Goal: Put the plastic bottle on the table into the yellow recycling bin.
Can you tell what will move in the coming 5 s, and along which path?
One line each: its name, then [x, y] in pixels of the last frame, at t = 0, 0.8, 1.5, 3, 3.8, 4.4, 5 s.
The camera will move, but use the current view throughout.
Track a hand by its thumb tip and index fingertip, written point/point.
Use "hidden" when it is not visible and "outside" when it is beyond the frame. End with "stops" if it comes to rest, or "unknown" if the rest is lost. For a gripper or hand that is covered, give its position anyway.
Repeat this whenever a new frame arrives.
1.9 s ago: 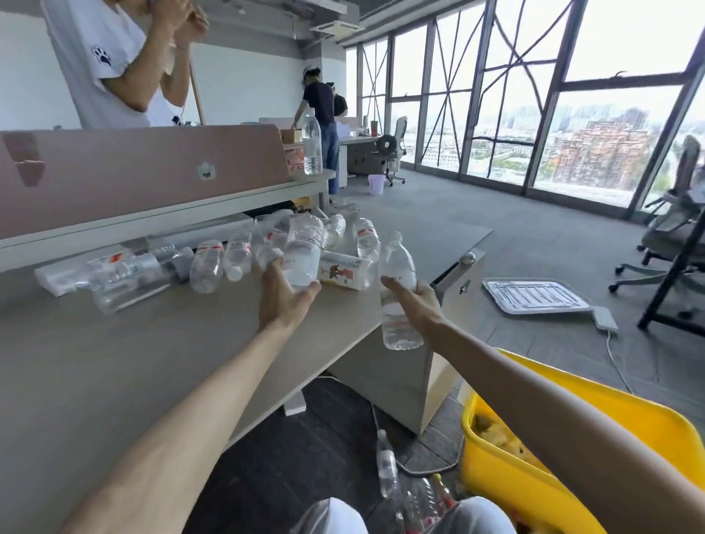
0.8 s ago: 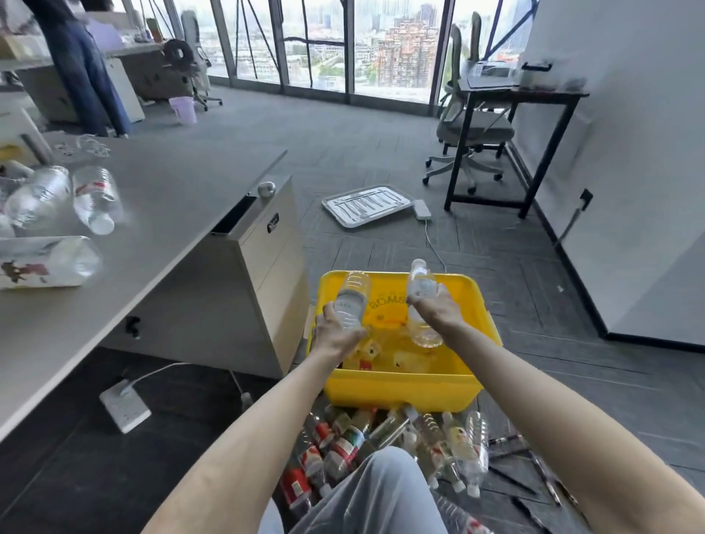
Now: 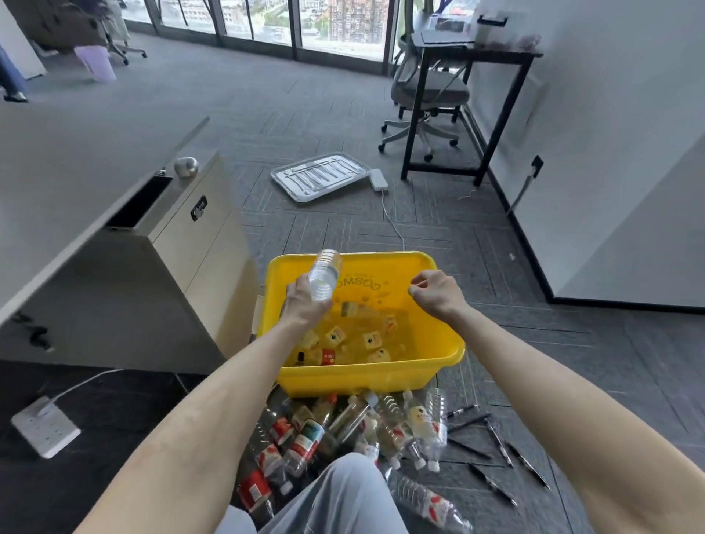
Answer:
left hand: [332, 300]/[306, 274] [293, 296]/[288, 274] outside unknown
right hand: [409, 284]/[412, 281] [353, 295]/[352, 277] outside outside unknown

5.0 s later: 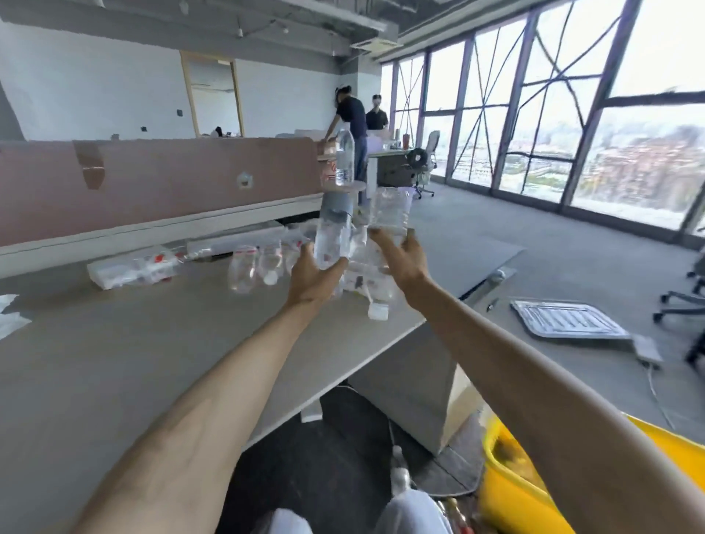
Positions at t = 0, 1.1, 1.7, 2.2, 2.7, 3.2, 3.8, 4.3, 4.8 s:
clear bottle with grey cap: [334, 228] [632, 435] hidden hidden hidden hidden hidden hidden hidden
ribbed clear bottle with white cap: [386, 248] outside outside hidden hidden hidden hidden hidden hidden
red-labelled water bottle: [242, 269] [242, 269] [242, 269] [242, 269] [242, 269] [242, 269] [242, 269] [241, 263] [219, 252]
left hand: [348, 256]/[324, 247] [660, 438]/[600, 408] [592, 413]/[572, 401] [562, 395]/[548, 386] [561, 375]/[548, 368] [407, 319]/[408, 317] [179, 330]/[187, 329] [134, 310]/[142, 309] [155, 280]/[157, 272]
right hand: [369, 227]/[385, 232] outside [704, 443]/outside [675, 411]/[679, 425] [638, 401]/[637, 391] [468, 320]/[459, 313] [242, 307]/[244, 296] [210, 260]/[235, 246] [200, 259]/[220, 232]

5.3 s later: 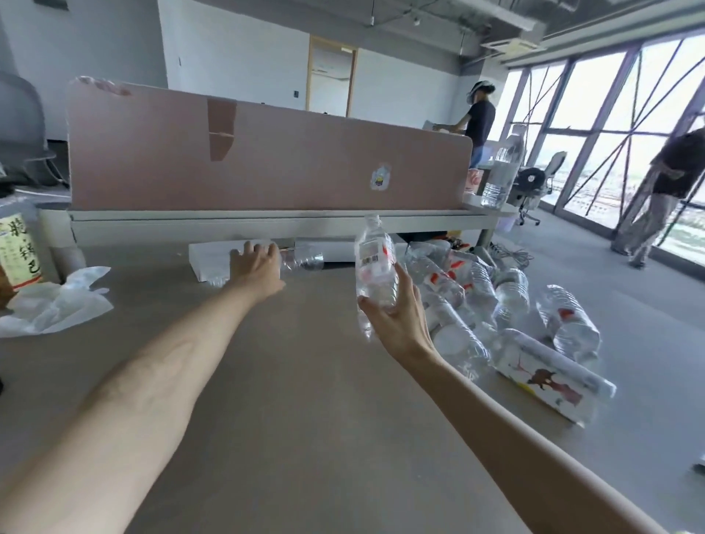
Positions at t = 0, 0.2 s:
red-labelled water bottle: [281, 261] [289, 274]
left hand: [278, 281]/[270, 254] [289, 295]/[269, 271]
right hand: [362, 298]/[394, 260] [374, 300]/[407, 266]

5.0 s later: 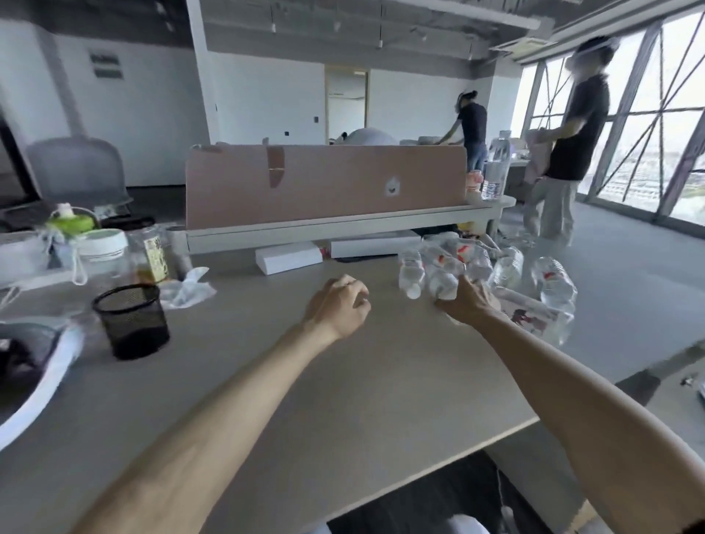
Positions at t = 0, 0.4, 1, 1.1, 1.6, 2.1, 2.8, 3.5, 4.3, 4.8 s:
clear bottle with white label: [446, 284] [449, 277] [484, 264] [489, 260] [503, 252] [568, 263] outside hidden hidden hidden
red-labelled water bottle: [411, 273] [411, 273] [413, 272] [414, 273] [415, 251] [499, 249] outside outside hidden hidden
left hand: [364, 297]/[365, 291] [384, 298]/[383, 295] [430, 267]/[412, 251] [440, 273]/[415, 252] [429, 273]/[407, 249] [514, 275]/[484, 244] outside outside outside outside
right hand: [432, 304]/[457, 275] [445, 291]/[467, 275] [488, 281]/[510, 255] [493, 278]/[514, 254] [504, 268]/[525, 250] [567, 282]/[596, 267] outside outside outside outside

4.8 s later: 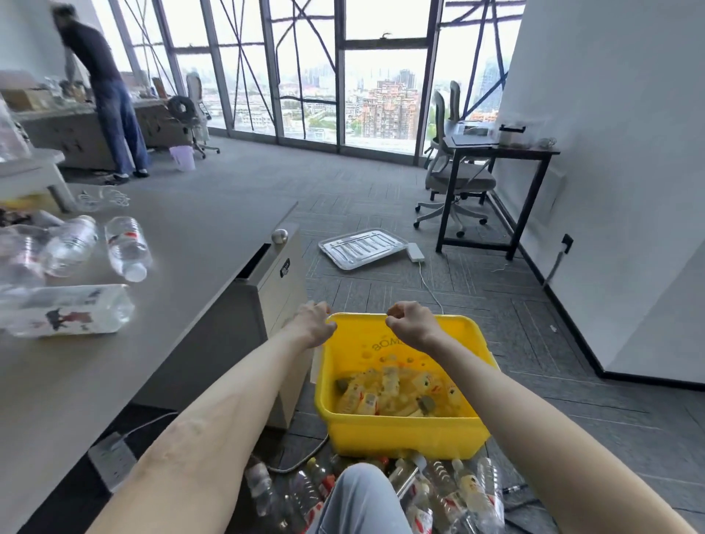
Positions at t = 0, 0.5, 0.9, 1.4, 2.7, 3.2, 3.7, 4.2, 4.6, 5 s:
bottle with deer picture label: [68, 310] [68, 310] [68, 310] [82, 299] [112, 250] [47, 245] [125, 248] [352, 283] [412, 315] [400, 381]
red-labelled water bottle: outside outside outside outside outside outside [19, 261] [290, 265] [358, 307] [362, 327]
left hand: [335, 320]/[329, 307] [175, 333]/[187, 328] outside outside outside outside [14, 252]/outside [313, 263]/[280, 256] [376, 295]/[349, 296] [374, 306]/[356, 314]
right hand: [387, 317]/[387, 314] [239, 319]/[238, 305] [39, 365]/[42, 332] [38, 326]/[48, 281] [67, 259]/[111, 230] [3, 264]/[62, 234] [74, 254]/[130, 255] [348, 276]/[355, 289] [415, 299]/[418, 312] [427, 320]/[437, 321]

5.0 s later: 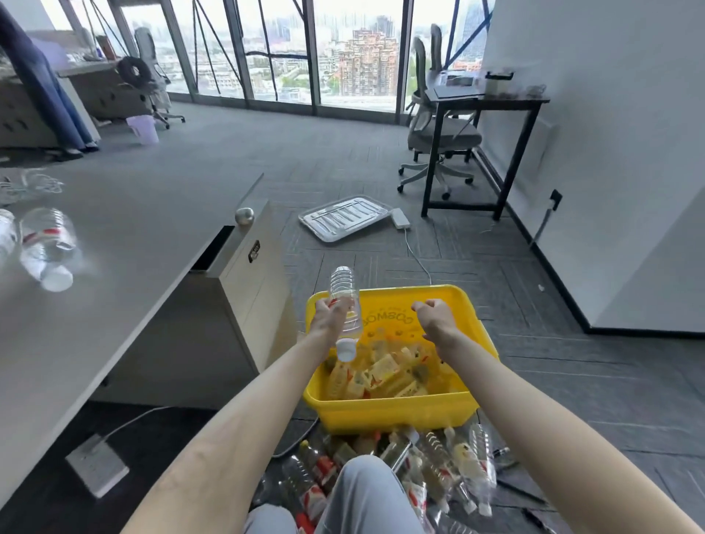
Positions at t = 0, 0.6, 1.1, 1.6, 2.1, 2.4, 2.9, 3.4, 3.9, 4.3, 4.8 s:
red-labelled water bottle: [345, 312] [368, 388] [368, 388] [368, 388] hidden hidden hidden hidden hidden hidden hidden
red-labelled water bottle: [49, 248] [49, 248] [49, 248] [49, 248] [49, 248] [49, 248] [41, 242] [53, 220] [85, 208] [97, 208] [292, 238]
red-labelled water bottle: outside outside outside outside outside outside outside outside outside outside [199, 250]
left hand: [354, 294]/[336, 301] [401, 303]/[379, 298] [379, 311]/[364, 305] [268, 315]/[261, 314] outside outside outside outside outside outside [202, 244]/[180, 239]
right hand: [414, 304]/[425, 303] [454, 308]/[450, 311] [434, 298]/[429, 300] [325, 308]/[330, 300] [36, 349]/[48, 328] outside outside outside/[38, 231] [39, 240]/[76, 202] [50, 242]/[95, 210] [260, 260]/[290, 247]

